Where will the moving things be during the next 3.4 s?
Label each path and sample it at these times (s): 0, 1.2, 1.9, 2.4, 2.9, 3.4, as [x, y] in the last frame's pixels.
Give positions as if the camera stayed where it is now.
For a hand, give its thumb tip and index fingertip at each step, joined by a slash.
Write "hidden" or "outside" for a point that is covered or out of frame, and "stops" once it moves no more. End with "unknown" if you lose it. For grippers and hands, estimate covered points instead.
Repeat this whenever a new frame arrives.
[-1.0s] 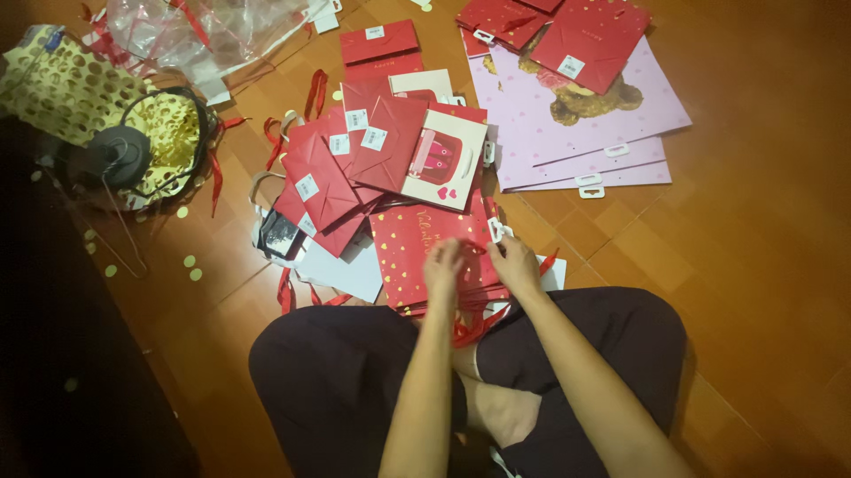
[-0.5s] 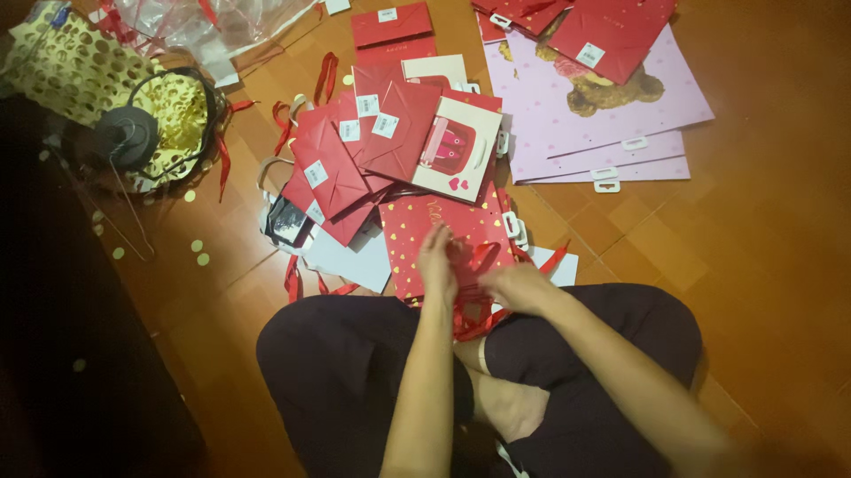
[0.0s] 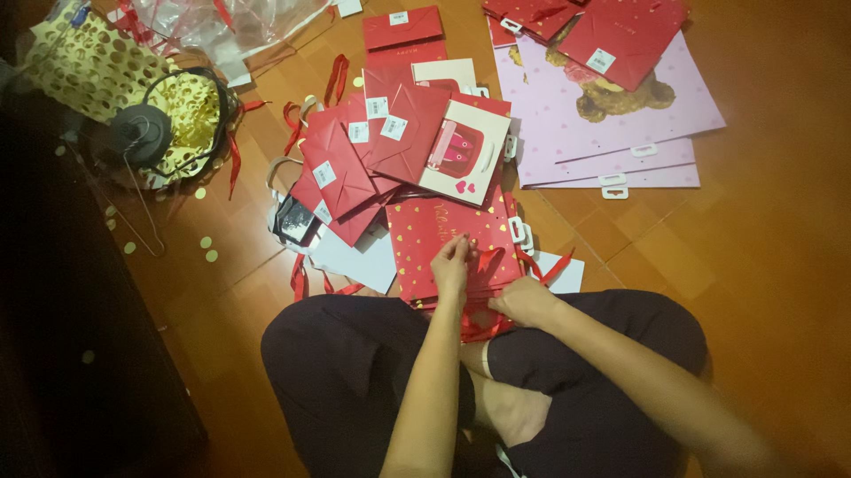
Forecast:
red ribbon: [488, 260] [489, 229] [482, 263] [497, 264] [486, 263] hidden
white heart-shaped gift tag: hidden [505, 266] [462, 240] [484, 245] [465, 240] [487, 252]
left hand: [464, 240]/[468, 235] [499, 249]/[496, 243] [446, 230]/[446, 224] [469, 233]/[471, 227] [448, 230]/[449, 224] [475, 240]/[476, 235]
right hand: [508, 313]/[497, 305] [508, 253]/[514, 255] [494, 304]/[488, 301] [511, 245]/[507, 239] [503, 263]/[492, 261] [489, 267]/[490, 231]

